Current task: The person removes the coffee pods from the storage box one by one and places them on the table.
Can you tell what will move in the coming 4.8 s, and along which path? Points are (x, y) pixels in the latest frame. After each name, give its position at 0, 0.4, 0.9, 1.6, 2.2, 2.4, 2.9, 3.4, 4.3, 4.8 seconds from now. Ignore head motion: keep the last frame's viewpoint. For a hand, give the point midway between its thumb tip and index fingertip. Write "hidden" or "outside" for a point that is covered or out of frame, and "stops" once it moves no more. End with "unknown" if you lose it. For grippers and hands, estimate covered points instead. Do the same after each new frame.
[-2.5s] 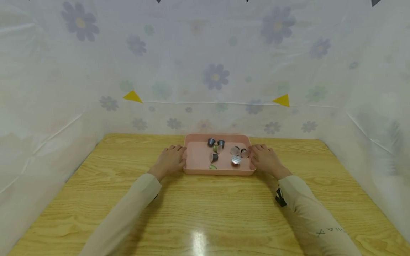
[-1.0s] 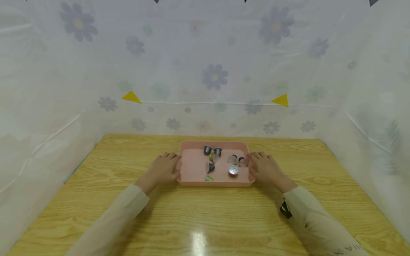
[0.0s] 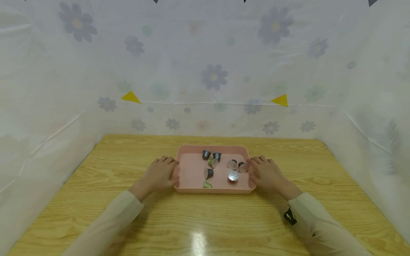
left hand: (181, 170) (181, 170) (181, 170) (180, 170) (180, 168) (180, 166) stops
right hand: (250, 167) (250, 167) (250, 167) (250, 167) (249, 167) (249, 165) (248, 162) (242, 166) (233, 175) (232, 177)

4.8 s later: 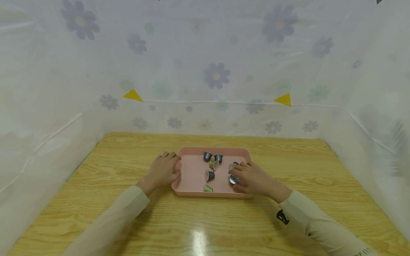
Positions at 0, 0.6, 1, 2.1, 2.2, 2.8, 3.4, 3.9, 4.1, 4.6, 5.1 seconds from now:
dark coffee pod with foil lid: (234, 180) (234, 180) (236, 179) (249, 166) (251, 165) (261, 160) (264, 161) stops
right hand: (233, 181) (233, 182) (235, 180) (248, 168) (250, 167) (260, 162) (263, 163) (263, 164) (263, 164) (262, 163) (262, 160)

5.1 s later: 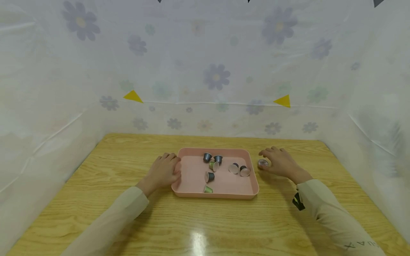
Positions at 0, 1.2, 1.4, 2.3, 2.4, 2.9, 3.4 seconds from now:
right hand: (261, 161) (242, 167) (241, 168) (235, 168) stops

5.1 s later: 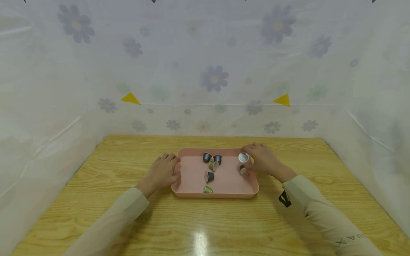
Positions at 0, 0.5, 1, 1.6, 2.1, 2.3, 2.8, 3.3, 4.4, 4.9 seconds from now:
dark coffee pod with foil lid: (244, 158) (253, 155) (264, 154) (274, 155) (275, 159) (275, 161) (276, 162) (276, 162) hidden hidden
right hand: (244, 159) (253, 157) (264, 156) (274, 158) (276, 161) (277, 163) (277, 163) (277, 163) (265, 161) (255, 163)

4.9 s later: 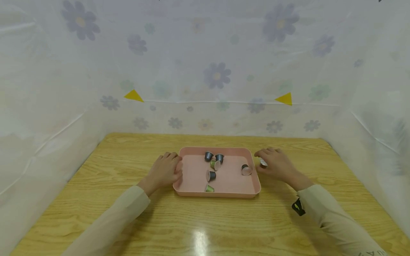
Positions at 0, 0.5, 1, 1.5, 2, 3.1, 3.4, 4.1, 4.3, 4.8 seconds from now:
right hand: (257, 162) (251, 166) (248, 170) (247, 172) (247, 171) (246, 170) (244, 169) stops

